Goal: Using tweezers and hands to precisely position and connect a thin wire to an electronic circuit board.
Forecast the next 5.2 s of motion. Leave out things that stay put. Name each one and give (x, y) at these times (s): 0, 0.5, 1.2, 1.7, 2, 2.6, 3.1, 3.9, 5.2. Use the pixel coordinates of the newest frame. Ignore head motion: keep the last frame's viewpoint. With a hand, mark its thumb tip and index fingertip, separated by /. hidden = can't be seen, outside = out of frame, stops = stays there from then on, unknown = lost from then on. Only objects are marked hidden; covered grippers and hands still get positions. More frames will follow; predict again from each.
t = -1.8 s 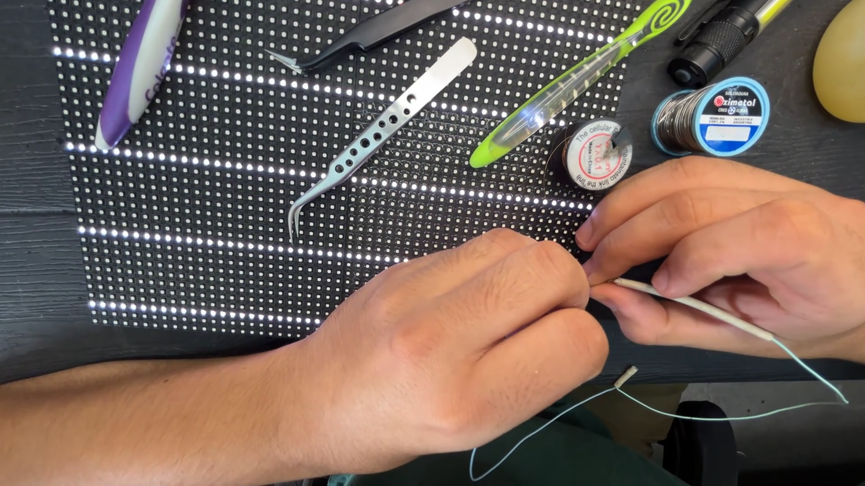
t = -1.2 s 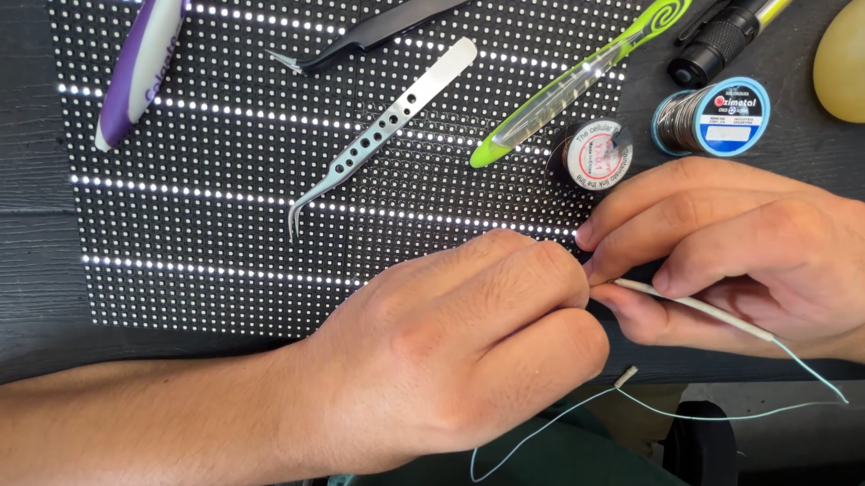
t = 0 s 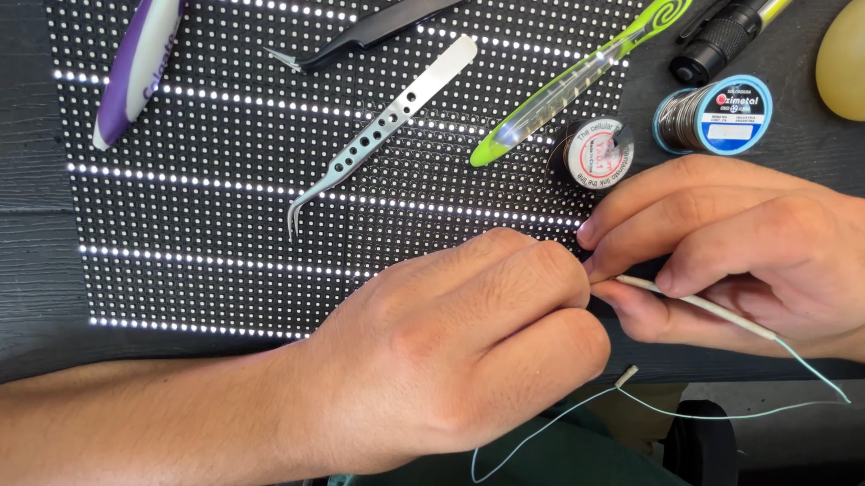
light blue wire with white probe ends: (619, 386) (619, 386) (624, 387) (633, 390) (636, 391) (635, 392) (634, 391) (637, 390) (698, 430)
left hand: (576, 296)/(543, 354) (577, 297)/(543, 354) (574, 292)/(541, 353) (576, 293)/(547, 361) (579, 294)/(550, 358) (578, 302)/(552, 361) (579, 294)/(548, 358) (574, 297)/(552, 351) (710, 321)/(713, 331)
right hand: (610, 304)/(677, 289) (607, 305)/(679, 298) (611, 303)/(687, 294) (617, 308)/(689, 287) (616, 308)/(688, 291) (615, 306)/(690, 289) (616, 308)/(693, 293) (620, 305)/(690, 282) (665, 310)/(650, 281)

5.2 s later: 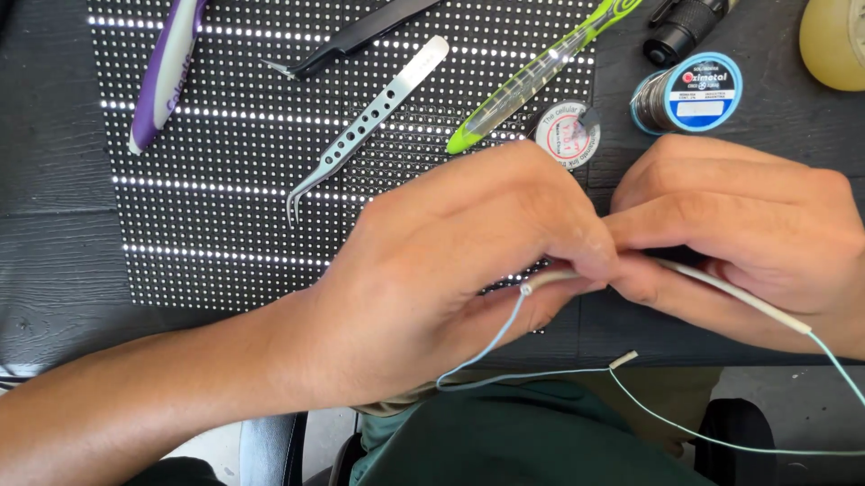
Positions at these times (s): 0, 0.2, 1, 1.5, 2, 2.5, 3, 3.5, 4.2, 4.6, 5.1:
light blue wire with white probe ends: (612, 369) (603, 357) (586, 339) (587, 337) (558, 338) (486, 337) (484, 338) (485, 338) (486, 338) (487, 336) (488, 323)
left hand: (599, 263)/(599, 270) (567, 254)/(595, 265) (515, 250)/(525, 272) (529, 259)/(518, 279) (499, 252)/(502, 269) (459, 256)/(459, 263) (471, 249)/(442, 267) (472, 243)/(442, 268) (477, 247)/(444, 269) (473, 246)/(440, 268) (479, 238)/(445, 268)
right hand: (601, 271)/(593, 246) (587, 266)/(580, 245) (564, 247)/(549, 217) (559, 250)/(544, 213) (554, 253)/(541, 216) (520, 258)/(527, 218) (528, 247)/(520, 220) (527, 244)/(517, 217) (527, 241)/(519, 214) (526, 241)/(517, 215) (514, 243)/(512, 212)

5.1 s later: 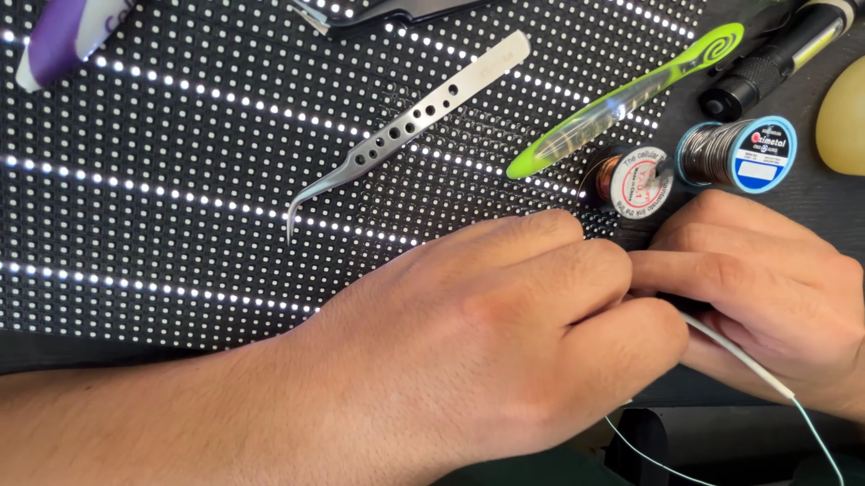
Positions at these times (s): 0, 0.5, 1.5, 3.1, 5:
light blue wire with white probe ends: (610, 418) (613, 411) (642, 409) (665, 411) (789, 168)
left hand: (601, 310)/(574, 351) (610, 316)/(590, 352) (716, 310)/(657, 364) (743, 311)/(712, 356) unknown
right hand: (628, 315)/(613, 273) (637, 317)/(626, 274) (653, 306)/(651, 267) (691, 305)/(685, 271) outside

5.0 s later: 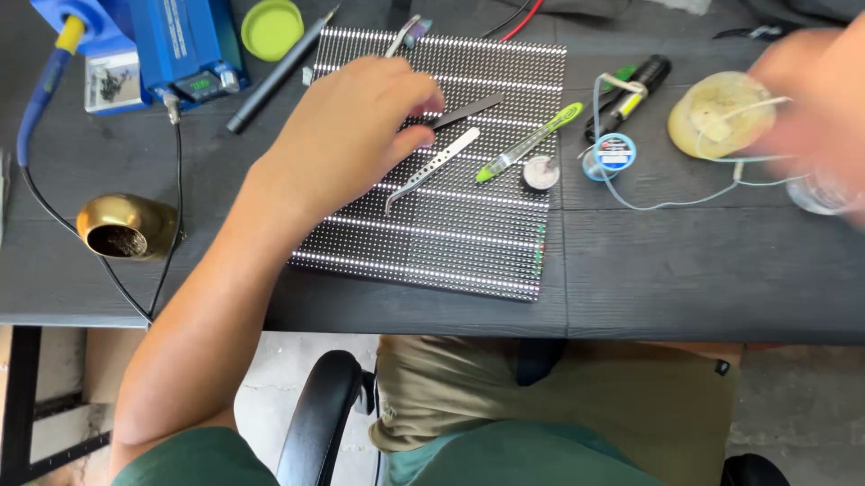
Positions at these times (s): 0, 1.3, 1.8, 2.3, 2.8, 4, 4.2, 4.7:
light blue wire with white probe ends: (737, 180) (613, 191) stops
silver curved perforated tweezers: (431, 167) (479, 233) (470, 276) (462, 288) (527, 235) (528, 238) stops
left hand: (426, 139)/(427, 115) (510, 177)/(513, 168) (507, 183)/(491, 197) (499, 189)/(474, 199) (500, 198)/(476, 209) (505, 191)/(484, 208) (506, 196)/(488, 208) (514, 199)/(490, 209)
right hand: (742, 148)/(757, 102) (532, 266)/(546, 190) (528, 251)/(539, 186) (529, 242)/(533, 185) (526, 239)/(530, 187) (527, 242)/(533, 186) stops

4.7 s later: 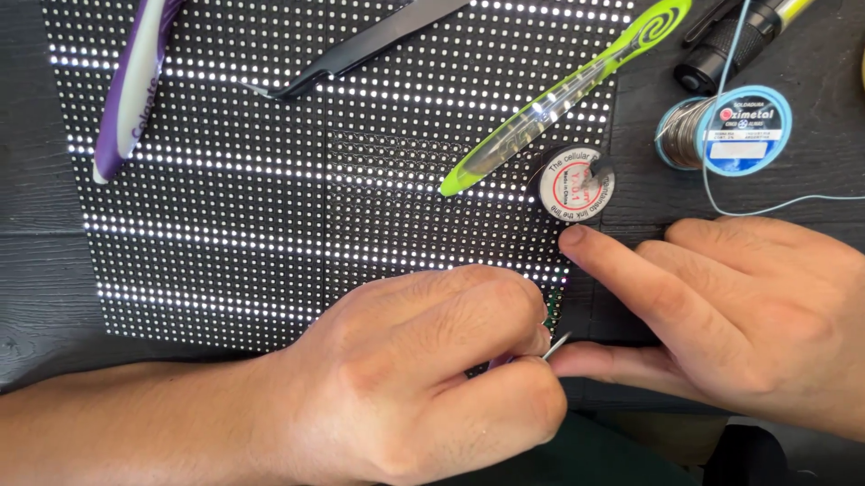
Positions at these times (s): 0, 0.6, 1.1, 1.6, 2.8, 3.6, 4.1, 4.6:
left hand: (531, 339)/(470, 400) (536, 347)/(489, 388) (540, 353)/(497, 380) (536, 352)/(493, 380) (532, 356)/(496, 376) (533, 353)/(494, 375) (536, 360)/(489, 373) (534, 352)/(491, 379)

